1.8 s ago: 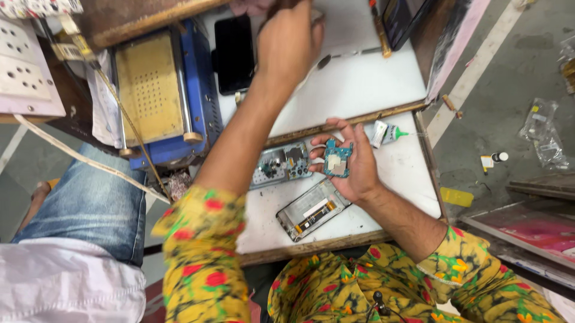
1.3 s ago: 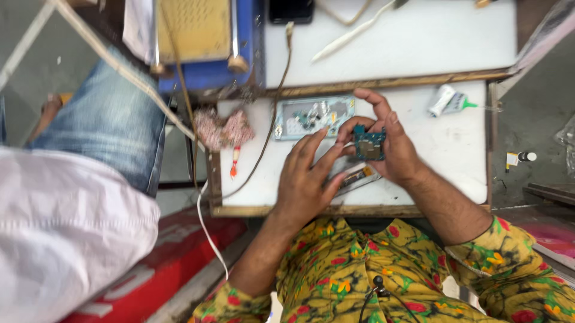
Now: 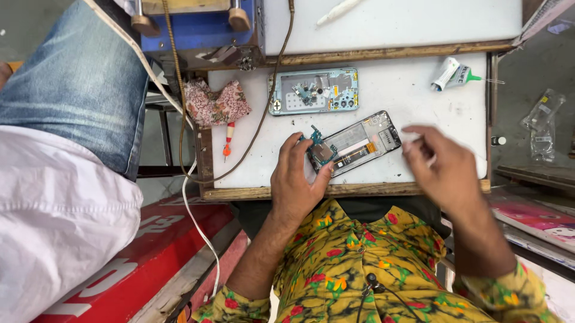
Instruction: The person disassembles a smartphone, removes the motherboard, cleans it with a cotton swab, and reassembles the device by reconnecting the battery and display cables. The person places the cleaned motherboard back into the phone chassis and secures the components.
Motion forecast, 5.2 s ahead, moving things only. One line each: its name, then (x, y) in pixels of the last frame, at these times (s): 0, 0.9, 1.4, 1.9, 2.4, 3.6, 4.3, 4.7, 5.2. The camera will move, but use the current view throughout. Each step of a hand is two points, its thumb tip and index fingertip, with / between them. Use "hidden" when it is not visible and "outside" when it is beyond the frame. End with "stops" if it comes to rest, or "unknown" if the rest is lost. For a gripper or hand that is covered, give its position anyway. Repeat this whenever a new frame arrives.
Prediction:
teal phone motherboard: (321, 150) (372, 154) (331, 148) (342, 155) (360, 177) (355, 155) (358, 162) (364, 152) (359, 154)
black phone display frame with orange flex cable: (358, 144) (387, 128) (389, 124) (397, 115) (393, 110) stops
left hand: (329, 167)/(306, 141) (377, 174)/(360, 142) (339, 170)/(320, 143) (330, 161)/(329, 140) (353, 195)/(343, 146) (350, 172)/(337, 137) (362, 173)/(358, 132) (354, 172)/(349, 133) (353, 170)/(348, 133)
right hand: (403, 148)/(406, 129) (417, 136)/(406, 114) (413, 166)/(412, 147) (405, 164)/(405, 148) (374, 175)/(365, 151) (387, 156)/(375, 153) (364, 179)/(364, 144) (370, 166)/(378, 137) (367, 167)/(367, 137)

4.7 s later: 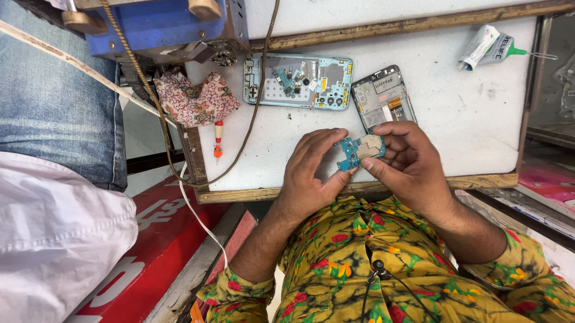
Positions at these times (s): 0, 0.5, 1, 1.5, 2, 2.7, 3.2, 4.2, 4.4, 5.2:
teal phone motherboard: (361, 151) (356, 153) (350, 160) (348, 157) (360, 145) (385, 85) (389, 96) (372, 102) (370, 105) (371, 111)
small black camera module: hidden hidden hidden hidden hidden hidden hidden (292, 97) (302, 100) (339, 115)
left hand: (351, 172)/(343, 133) (350, 172)/(341, 134) (352, 174)/(340, 141) (347, 170)/(335, 141) (337, 179)/(329, 135) (296, 99)/(284, 85) (293, 99)/(289, 86) (282, 98)/(290, 89) (294, 103)/(300, 92) (330, 125)/(332, 116)
right hand: (369, 165)/(377, 132) (365, 166)/(366, 132) (369, 166)/(349, 151) (361, 177)/(347, 145) (370, 155)/(362, 121) (385, 93)/(384, 76) (387, 98)/(395, 104) (370, 113)/(364, 86) (368, 114)/(359, 88) (365, 121)/(367, 114)

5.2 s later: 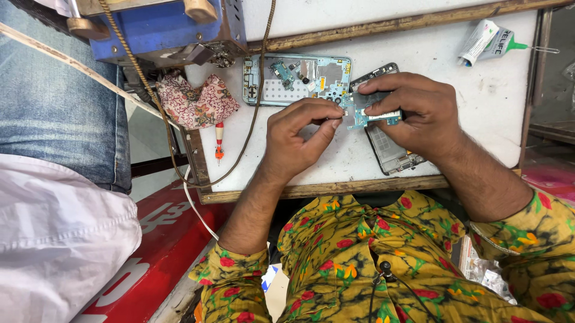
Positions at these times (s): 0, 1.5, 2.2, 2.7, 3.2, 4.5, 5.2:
teal phone motherboard: (375, 108) (368, 117) (364, 113) (366, 100) (364, 100) (422, 61) (364, 120)
left hand: (335, 122)/(336, 113) (339, 119)/(344, 112) (340, 121)/(328, 104) (341, 121)/(339, 97) (340, 120)/(339, 100) (335, 113)/(336, 94) (333, 124)/(343, 114)
right hand: (370, 117)/(371, 110) (360, 120)/(365, 113) (360, 119)/(361, 106) (365, 114)/(362, 98) (362, 112)/(362, 103) (418, 68)/(420, 63) (368, 114)/(371, 115)

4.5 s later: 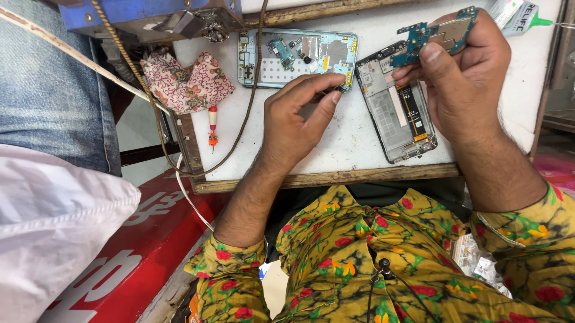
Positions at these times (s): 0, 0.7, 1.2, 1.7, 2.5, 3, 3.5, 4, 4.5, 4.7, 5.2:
teal phone motherboard: (436, 38) (368, 105) (372, 110) (372, 107) (365, 114) (402, 53) (390, 57) (380, 74) (382, 85) (381, 87) (385, 96)
small black camera module: (341, 89) (348, 86) hidden hidden (349, 100) hidden hidden hidden hidden hidden hidden
small round-lens camera module: (307, 60) (307, 60) (307, 60) (307, 60) (307, 60) (307, 60) (321, 68) (335, 77) (355, 80) (354, 78) hidden
left hand: (336, 97)/(338, 75) (333, 109)/(344, 97) (342, 108)/(350, 102) (348, 113)/(355, 108) (348, 105)/(358, 108) (268, 69)/(263, 51) (307, 62)/(299, 53) (333, 87)/(329, 73) (348, 98)/(353, 80) (346, 96)/(353, 78) (356, 105)/(364, 89)
right hand: (430, 46)/(433, 40) (371, 98)/(375, 99) (370, 102)/(372, 101) (365, 103)/(369, 100) (361, 107)/(365, 104) (402, 59)/(401, 48) (390, 67)/(388, 50) (365, 83)/(381, 73) (370, 87)/(381, 71) (369, 91)/(380, 78) (376, 102)/(381, 87)

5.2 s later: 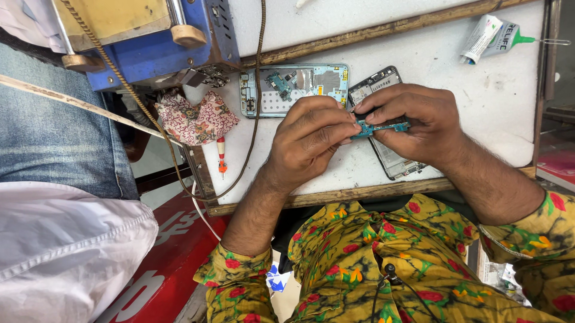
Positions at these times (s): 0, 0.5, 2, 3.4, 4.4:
teal phone motherboard: (379, 127) (379, 130) (377, 128) (379, 126) (392, 79)
left hand: (354, 137)/(358, 125) (354, 135)/(358, 129) (354, 133)/(355, 122) (355, 134)/(356, 123) (264, 110)/(261, 99)
right hand: (373, 131)/(375, 119) (370, 132)/(376, 121) (363, 130)/(374, 118) (361, 128)/(373, 118) (401, 79)/(400, 64)

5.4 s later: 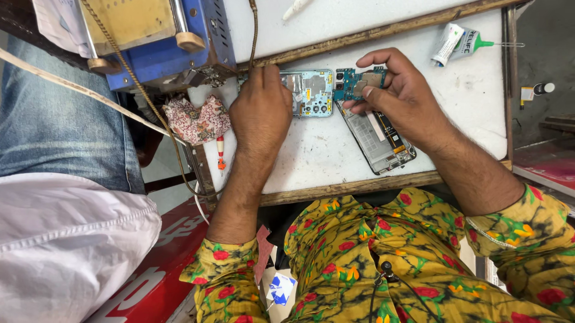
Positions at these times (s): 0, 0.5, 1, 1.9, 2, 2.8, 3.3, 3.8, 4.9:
teal phone motherboard: (361, 84) (360, 89) (355, 94) (366, 88) (367, 88) (376, 91) (375, 90) (375, 90) (373, 101)
tiny camera module with silver connector: (309, 83) (328, 84) (338, 93) (348, 88) (349, 89) (356, 95) (356, 93) (356, 94) hidden
left hand: (278, 89)/(271, 77) (323, 76)/(323, 72) (335, 89)/(333, 81) (346, 96)/(341, 87) (348, 96)/(341, 86) (352, 100)/(349, 88) (351, 99)/(348, 89) (352, 101)/(347, 89) (350, 110)/(351, 96)
right hand: (366, 91)/(361, 66) (365, 95)/(361, 73) (357, 100)/(354, 87) (360, 98)/(362, 82) (362, 98)/(363, 82) (368, 101)/(368, 88) (365, 100)/(365, 86) (365, 102)/(364, 89) (359, 105)/(366, 93)

